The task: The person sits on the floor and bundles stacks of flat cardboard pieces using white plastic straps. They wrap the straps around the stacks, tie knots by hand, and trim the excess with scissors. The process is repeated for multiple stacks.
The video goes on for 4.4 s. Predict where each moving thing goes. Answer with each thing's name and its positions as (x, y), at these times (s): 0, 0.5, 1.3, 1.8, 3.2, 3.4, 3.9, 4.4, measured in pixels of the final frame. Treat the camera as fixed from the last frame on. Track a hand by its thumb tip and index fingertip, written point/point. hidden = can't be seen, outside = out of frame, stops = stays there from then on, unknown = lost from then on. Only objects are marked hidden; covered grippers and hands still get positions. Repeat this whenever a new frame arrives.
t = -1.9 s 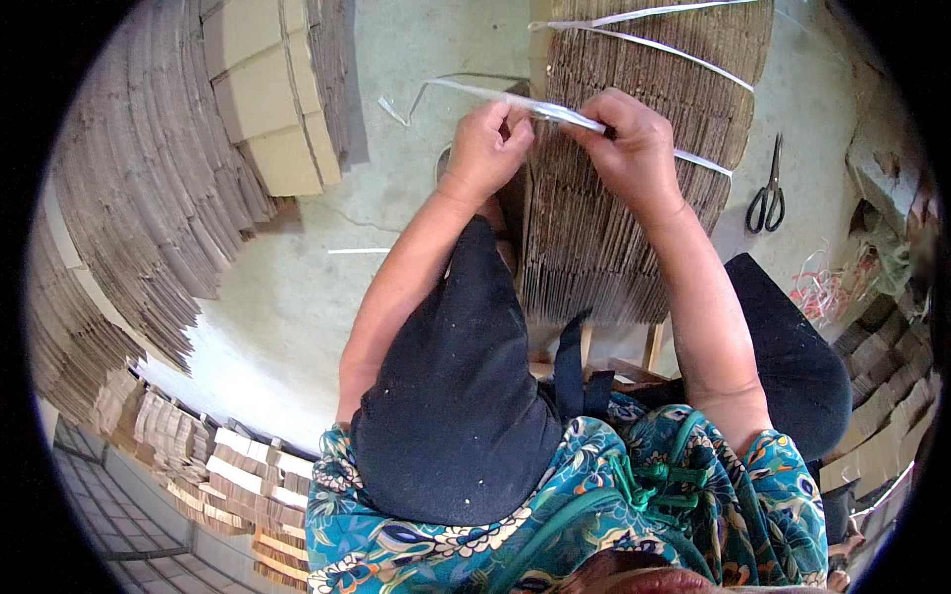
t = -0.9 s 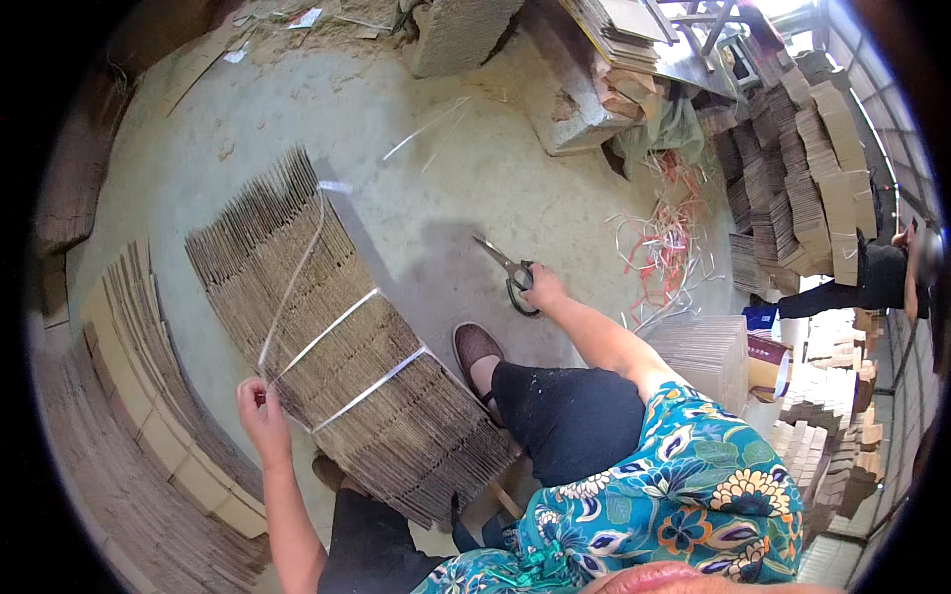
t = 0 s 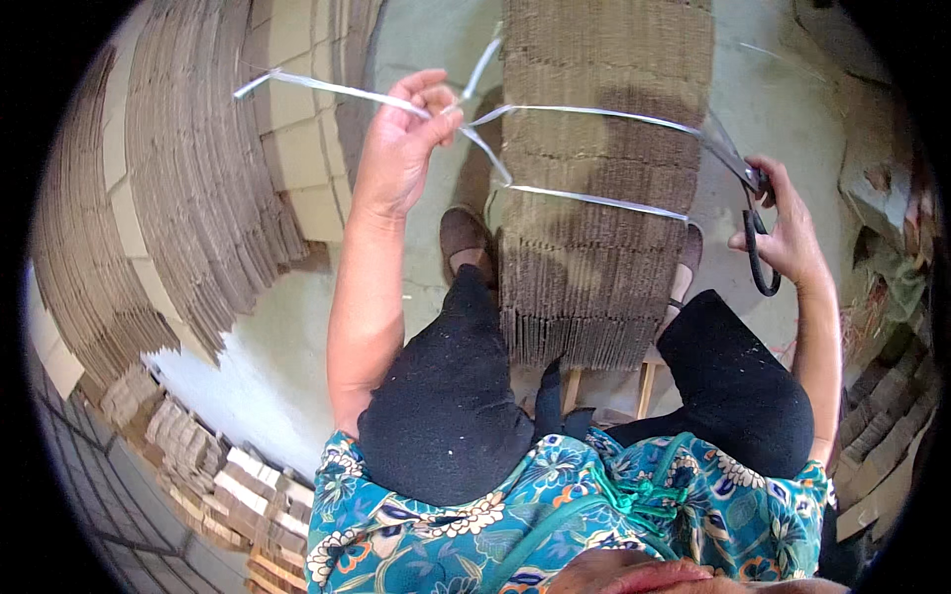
black-handled scissors: (750, 193) (598, 108) (561, 170) (748, 217) hidden hidden hidden hidden
knotted white plastic strap: (416, 108) (379, 110) (359, 135) (450, 138) (823, 435) (834, 430) (869, 360) (859, 368)
left hand: (457, 112)/(448, 77) (383, 97)/(411, 98) (352, 114)/(381, 111) (443, 112)/(466, 121) unknown
right hand: (740, 229)/(757, 164) (625, 132)/(596, 80) (596, 208)/(580, 144) (748, 229)/(764, 213) (835, 427)/(824, 403) (845, 435)/(833, 413) (869, 357)/(859, 345) (870, 379)/(865, 360)

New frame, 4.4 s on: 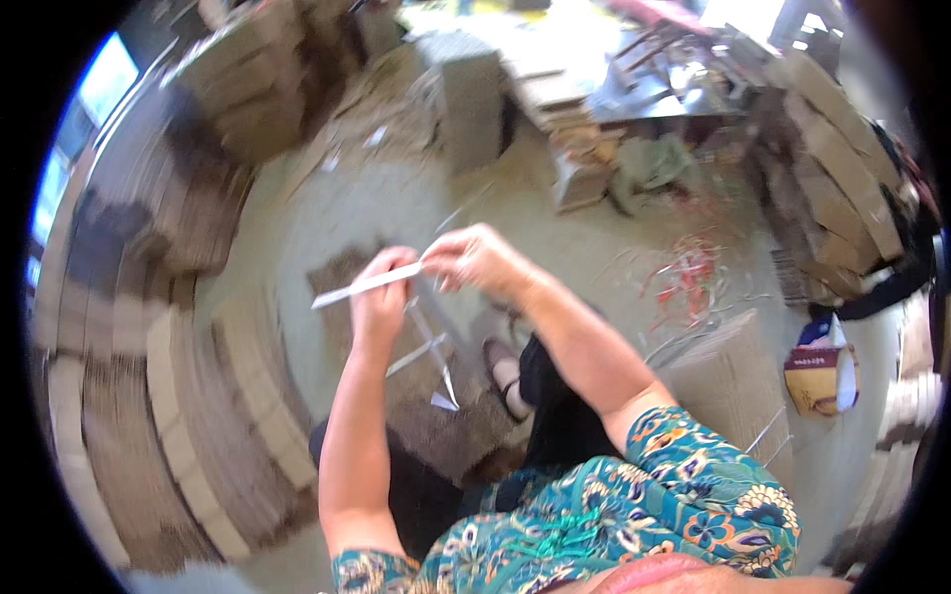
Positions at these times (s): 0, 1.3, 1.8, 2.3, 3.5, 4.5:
knotted white plastic strap: (404, 275) (395, 244) (407, 263) (393, 273) (416, 275) (408, 262)
left hand: (405, 261)/(413, 259) (384, 252)/(392, 249) (401, 261)/(400, 255) (381, 258)/(392, 267) (403, 263)/(414, 257) (401, 258)/(400, 256)
right hand: (431, 263)/(428, 266) (405, 250)/(398, 240) (410, 242)/(398, 242) (402, 273)/(396, 269) (406, 246)/(395, 243) (415, 250)/(409, 257)

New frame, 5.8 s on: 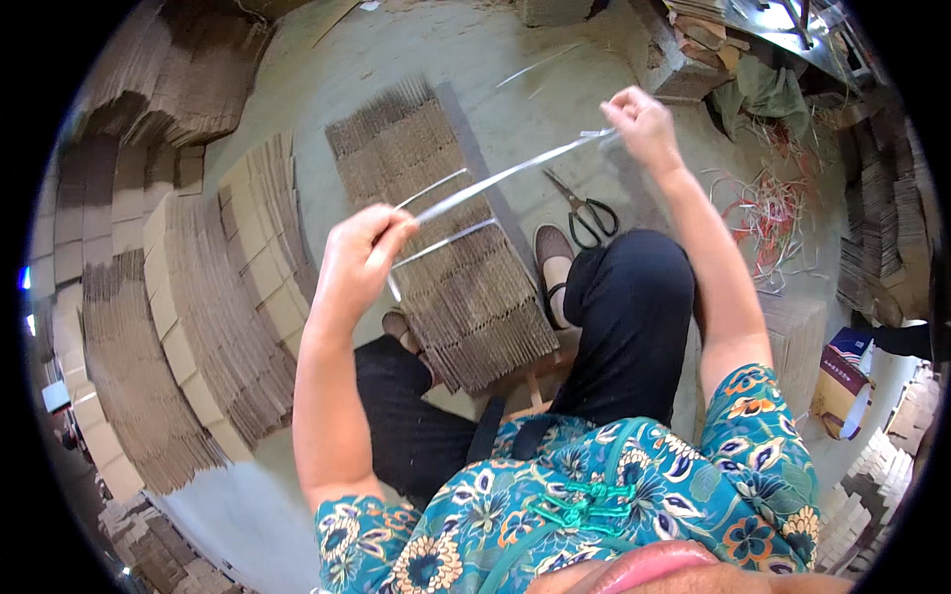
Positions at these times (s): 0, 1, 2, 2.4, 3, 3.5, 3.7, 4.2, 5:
knotted white plastic strap: (505, 175) (475, 152) (472, 180) (386, 164) (386, 203) (376, 231) (363, 235) (337, 221) (384, 225)
left hand: (407, 225)/(405, 231) (367, 173)/(364, 194) (366, 207)/(365, 209) (373, 189)/(373, 178) (368, 196)/(370, 186) (345, 210)/(362, 224) (344, 214)/(361, 223) (289, 212)/(298, 207) (349, 203)/(367, 189)
right hand: (606, 107)/(614, 109) (554, 98)/(556, 98) (530, 104)/(527, 108) (410, 155)/(409, 167) (384, 168)/(376, 180) (398, 199)/(345, 180) (376, 221)/(355, 215) (350, 190)/(348, 190) (357, 186)/(354, 165)

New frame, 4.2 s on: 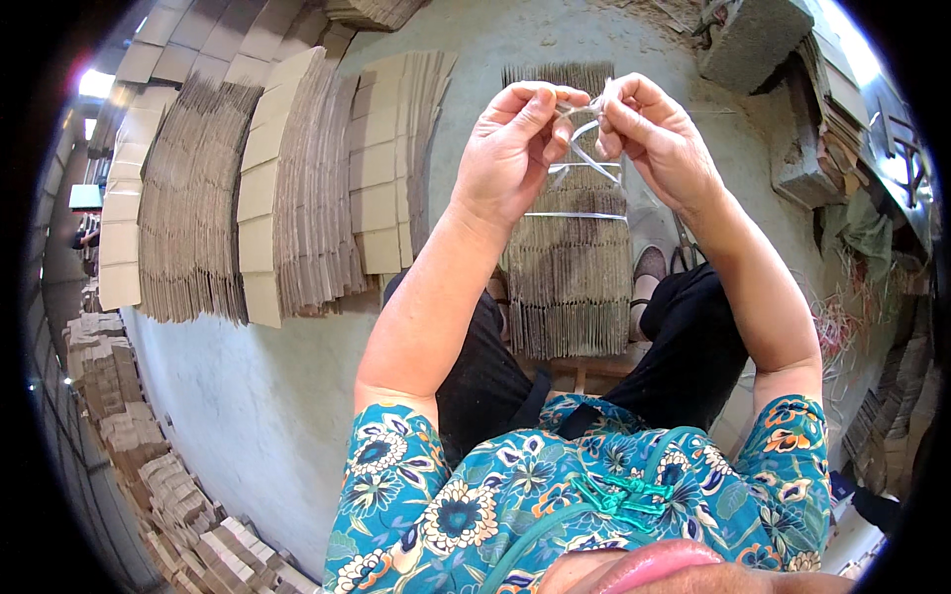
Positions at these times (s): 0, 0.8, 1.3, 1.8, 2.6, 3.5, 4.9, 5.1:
strapped bundle of flat cardboard: (568, 212) (568, 212) (568, 212) (568, 212) (568, 212) (568, 212) (614, 126) (749, 88)
knotted white plastic strap: (582, 126) (611, 156) (606, 159) (599, 162) (622, 145) (712, 172) (785, 202) (785, 202)
left hand: (544, 92)/(556, 94) (597, 120)/(613, 120) (588, 124)/(600, 114) (583, 110)/(584, 103) (608, 130)/(603, 131) (489, 96)/(475, 76) (516, 113)/(462, 118) (703, 11)/outside
right hand: (610, 110)/(604, 110) (606, 113)/(595, 98) (617, 129)/(610, 128) (606, 113)/(596, 114) (637, 97)/(636, 99) (851, 216)/(837, 214) (727, 117)/(688, 130) (841, 147)/(803, 127)

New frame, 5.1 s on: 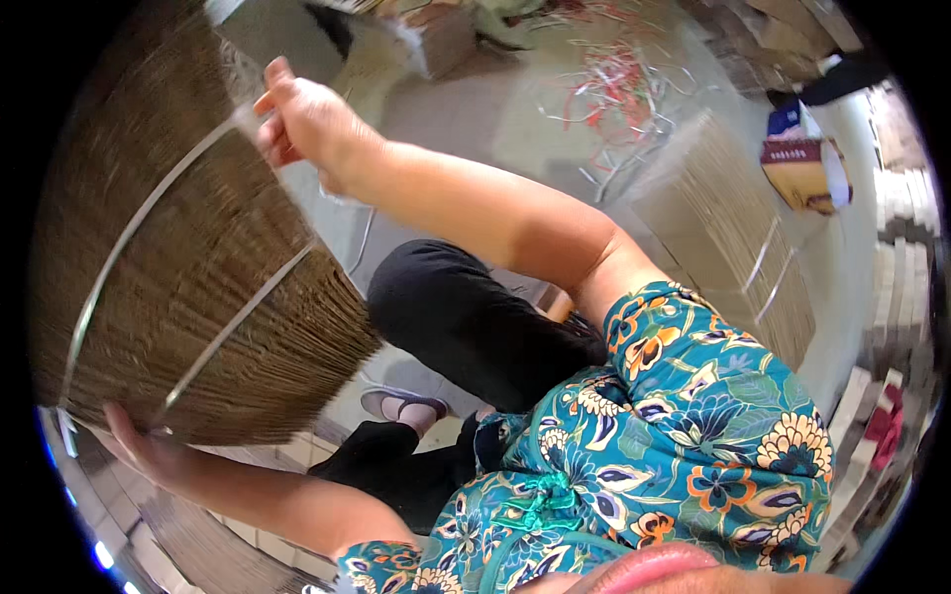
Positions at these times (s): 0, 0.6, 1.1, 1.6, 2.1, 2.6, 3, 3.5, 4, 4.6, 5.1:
strapped bundle of flat cardboard: (186, 260) (728, 224) (786, 271) (786, 271) (786, 271) (786, 271) (786, 271) (786, 271) (786, 271) hidden hidden
knotted white plastic strap: (377, 146) (377, 146) (377, 146) (377, 146) (377, 146) (377, 146) (377, 146) (377, 146) (399, 227) (357, 241) (341, 268)
long white plastic strap: hidden hidden hidden hidden hidden (655, 103) (527, 148) (433, 248) (411, 281) stops
left hand: (116, 403)/(103, 399) (563, 70)/outside (331, 272)/(319, 242) (280, 361)/(270, 341) (412, 325)/(403, 308) (452, 352)/(445, 335) (442, 253)/(430, 227) (339, 372)/(340, 376) (363, 317)/(352, 309) (318, 346)/(319, 345) (345, 335)/(334, 327)
right hand: (268, 74)/(249, 129) (769, 211)/(745, 191) (641, 274)/(626, 280) (538, 218)/(541, 224) (605, 158)/(616, 151) (641, 126)/(653, 121) (432, 227)/(430, 237) (517, 130)/(508, 137) (454, 186)/(466, 183) (464, 150)/(472, 143) (547, 196)/(558, 184)

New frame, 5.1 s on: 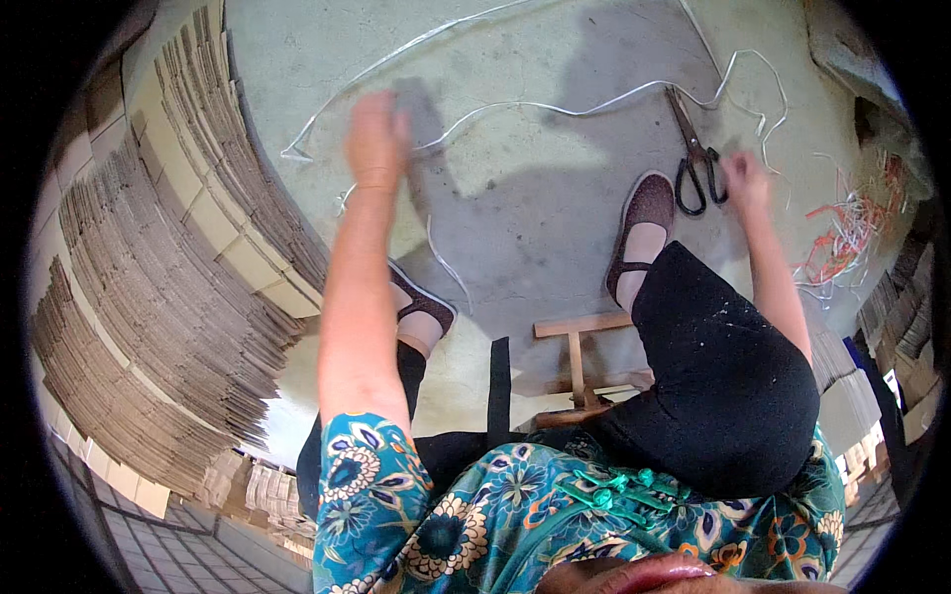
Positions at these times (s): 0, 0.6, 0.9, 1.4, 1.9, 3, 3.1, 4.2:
small wooden stool: (580, 367) (595, 361) (587, 354) (560, 310) (488, 380) stops
loose stack of flat cardboard: (163, 260) (163, 260) (163, 260) (163, 260) (163, 260) (198, 364) (197, 362) (140, 362)
left hand: (402, 117)/(392, 97) (527, 148)/(524, 137) (539, 158)/(536, 148) (255, 246)/(240, 232) (174, 350)/(140, 357) (135, 362)/(147, 340) (135, 360)/(148, 339) unknown
right hand: (723, 167)/(733, 166) (665, 400)/(666, 397) (635, 385)/(635, 385) (594, 327)/(596, 322) (337, 90)/(367, 74) (209, 262)/(236, 247) (208, 256)/(238, 235) unknown

